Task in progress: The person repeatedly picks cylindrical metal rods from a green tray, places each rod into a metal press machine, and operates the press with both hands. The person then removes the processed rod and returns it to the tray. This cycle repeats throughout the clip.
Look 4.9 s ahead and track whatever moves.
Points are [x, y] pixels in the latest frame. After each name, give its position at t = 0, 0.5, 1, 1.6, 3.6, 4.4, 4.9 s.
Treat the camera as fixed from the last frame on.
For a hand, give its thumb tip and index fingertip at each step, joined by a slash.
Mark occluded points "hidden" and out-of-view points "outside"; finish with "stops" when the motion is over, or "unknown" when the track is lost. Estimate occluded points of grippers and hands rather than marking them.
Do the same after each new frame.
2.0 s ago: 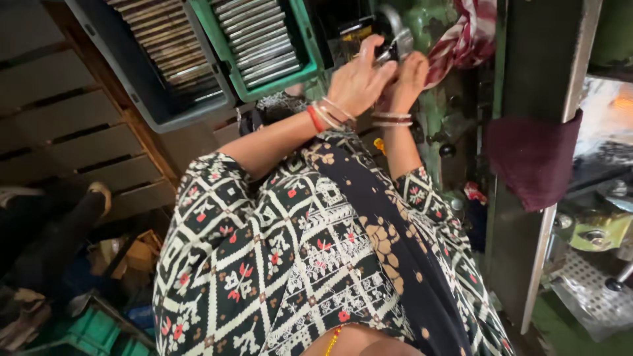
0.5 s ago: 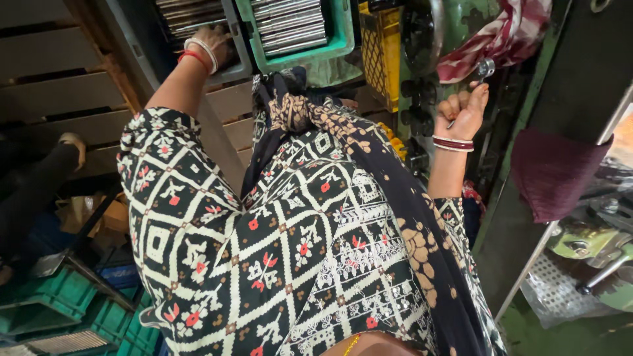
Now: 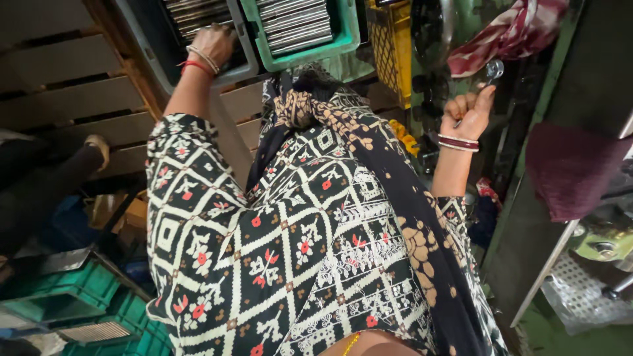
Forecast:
metal clamp ring (lathe dog): [494, 70] [493, 67] [475, 32] [482, 22] outside outside outside
cylindrical metal rod: hidden [216, 28] [429, 16] [442, 65] outside outside outside
machine lever with black knob: [621, 287] [621, 287] [621, 287] [621, 287] [621, 287] outside outside
thin metal tightening pin: hidden hidden [448, 97] [495, 42] outside hidden hidden
left hand: [241, 31]/[232, 33] [232, 42]/[226, 43] [415, 23]/outside [491, 35]/[500, 19] outside outside outside
right hand: [496, 88]/[483, 88] [495, 83]/[482, 84] [479, 52]/[465, 55] [506, 53]/[492, 53] outside [619, 281]/[623, 278] [605, 279]/[613, 278]

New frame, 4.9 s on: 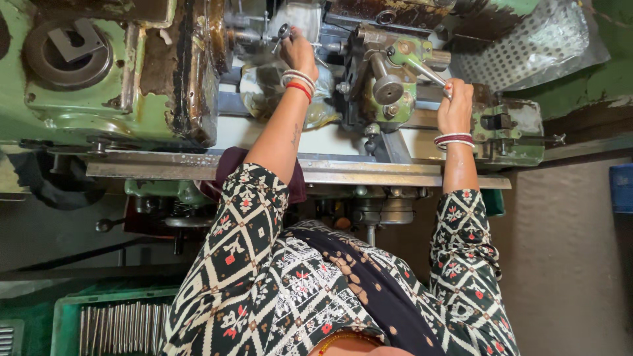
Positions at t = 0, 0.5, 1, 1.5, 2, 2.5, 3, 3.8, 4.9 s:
metal clamp ring (lathe dog): [284, 33] [283, 32] [268, 35] [266, 47] [261, 44] [259, 42] hidden hidden hidden
metal clamp ring (lathe dog): [265, 39] [265, 39] hidden hidden hidden hidden [278, 58] [186, 229] [170, 233]
cylindrical metal rod: [311, 54] [309, 54] [297, 47] [290, 52] [290, 47] [288, 44] [291, 44] hidden hidden
cylindrical metal rod: [305, 44] [305, 44] [302, 57] [299, 70] [293, 65] [292, 72] [249, 138] [175, 251] [187, 233]
machine lever with black knob: [427, 71] [427, 71] [419, 81] [429, 78] [419, 82] [430, 79] stops
left hand: [290, 18]/[291, 19] [290, 16]/[295, 20] [272, 7]/[283, 10] [262, 21]/[277, 25] [255, 12]/[275, 17] [278, 20]/[286, 31] [287, 67]/[267, 45] [190, 228]/[168, 228] [186, 224]/[178, 227]
right hand: [450, 90]/[448, 84] [451, 87]/[448, 83] [442, 96]/[440, 97] [451, 86]/[449, 88] [437, 107]/[439, 97] [563, 173]/[572, 161] [433, 194]/[437, 196] [206, 208]/[208, 215] [190, 210]/[193, 213]

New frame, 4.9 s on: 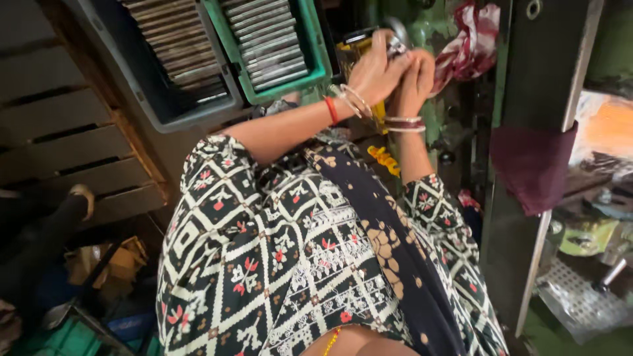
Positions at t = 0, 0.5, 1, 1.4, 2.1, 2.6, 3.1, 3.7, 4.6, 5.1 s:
metal clamp ring (lathe dog): [398, 46] [460, 102] [463, 116] [471, 89] [452, 92] [416, 42] [418, 33] [414, 59] [474, 113] outside
cylindrical metal rod: hidden hidden hidden [203, 75] [174, 66] [391, 44] [379, 71] [404, 33] [469, 111] outside
thin metal tightening pin: hidden hidden hidden hidden hidden [403, 101] hidden hidden [520, 222] outside
right hand: [417, 54]/[411, 57] [463, 116]/[454, 114] [465, 129]/[455, 127] [475, 106]/[463, 106] [453, 105]/[443, 107] [421, 54]/[410, 60] [438, 56]/[439, 54] [418, 67]/[400, 92] [518, 222]/[512, 214] outside

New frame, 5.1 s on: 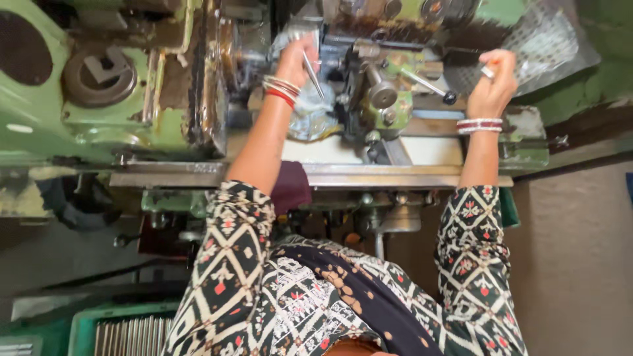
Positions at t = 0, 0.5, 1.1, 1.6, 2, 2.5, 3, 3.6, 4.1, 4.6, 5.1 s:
metal clamp ring (lathe dog): [300, 38] [293, 58] [284, 55] [285, 53] [282, 55] [285, 52] [288, 45] [279, 53] [279, 55] [285, 61] [273, 62]
cylindrical metal rod: [302, 63] [302, 63] [302, 63] [302, 63] [302, 63] [302, 63] hidden hidden hidden hidden [304, 83]
cylindrical metal rod: [312, 73] [314, 80] [304, 74] [312, 71] [307, 73] [311, 67] [314, 58] [305, 62] [305, 63] [304, 70] [298, 65]
thin metal tightening pin: [488, 72] [441, 103] [440, 105] [440, 104] [436, 106] [440, 103] [450, 89] hidden hidden hidden hidden
left hand: [313, 19]/[313, 36] [296, 46]/[299, 58] [286, 40]/[291, 49] [288, 39]/[287, 46] [285, 42]/[285, 48] [293, 39]/[295, 44] [295, 29]/[296, 35] [285, 34]/[284, 44] [285, 36]/[277, 56] [289, 43]/[291, 49] [271, 42]/[281, 42]
right hand: [488, 60]/[484, 59] [445, 93]/[443, 93] [443, 96]/[440, 93] [443, 97]/[442, 91] [439, 98]/[437, 93] [445, 95]/[442, 90] [446, 89]/[442, 95] [441, 106]/[442, 101] [441, 105]/[441, 100] [446, 105]/[447, 97] [448, 102]/[447, 94]

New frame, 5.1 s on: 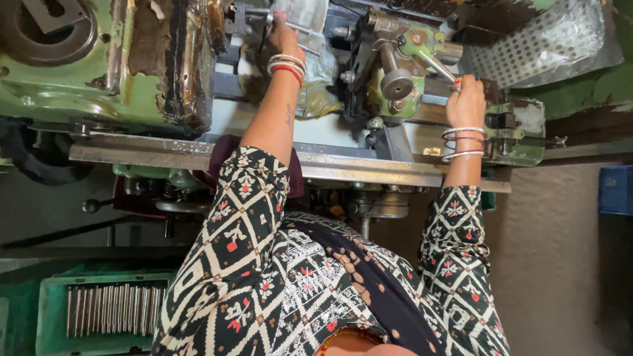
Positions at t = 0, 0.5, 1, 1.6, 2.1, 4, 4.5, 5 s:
metal clamp ring (lathe dog): hidden hidden [268, 32] [228, 59] [155, 218] [243, 157] [221, 159] [196, 191]
metal clamp ring (lathe dog): [269, 20] [268, 18] [255, 14] stops
cylindrical metal rod: [304, 48] [302, 43] [292, 42] [217, 142] [156, 223] hidden hidden hidden
cylindrical metal rod: hidden hidden hidden hidden hidden hidden outside [123, 273]
left hand: outside outside [337, 46]/[326, 46] [236, 71]/[212, 49] [165, 214]/[152, 212] outside [135, 348]/[133, 342] [126, 267]/[119, 260]
right hand: [459, 90]/[460, 80] [451, 95]/[454, 91] [564, 170]/[563, 162] [430, 184]/[434, 177] [240, 211]/[243, 212] [261, 156]/[263, 161] [241, 154]/[244, 160] [213, 192]/[217, 193]

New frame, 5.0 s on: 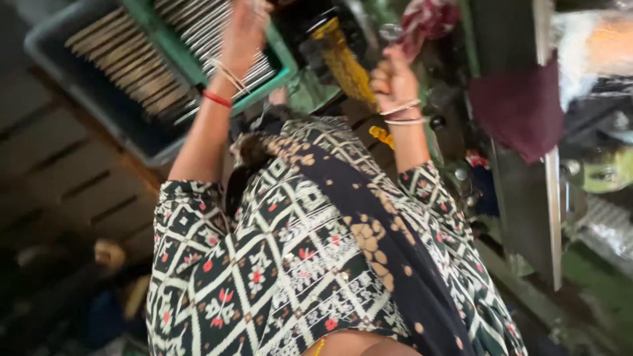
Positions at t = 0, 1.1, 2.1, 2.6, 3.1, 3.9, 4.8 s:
metal clamp ring (lathe dog): [391, 34] [366, 13] outside [442, 38] [555, 89] outside outside
cylindrical metal rod: [257, 12] [366, 17] outside [439, 38] [552, 89] hidden [629, 42]
machine lever with black knob: outside outside outside outside outside [623, 176] [619, 173]
thin metal tightening pin: hidden hidden [452, 124] [558, 205] [595, 237] hidden hidden
left hand: [267, 12]/outside [391, 16]/outside outside [475, 33]/[449, 29] [614, 91]/[586, 73] outside outside
right hand: [391, 50]/[389, 55] [388, 21]/[371, 36] [448, 131]/[442, 126] [554, 203]/[548, 198] [595, 228]/[591, 226] [623, 201]/[627, 196] [611, 202]/[616, 199]

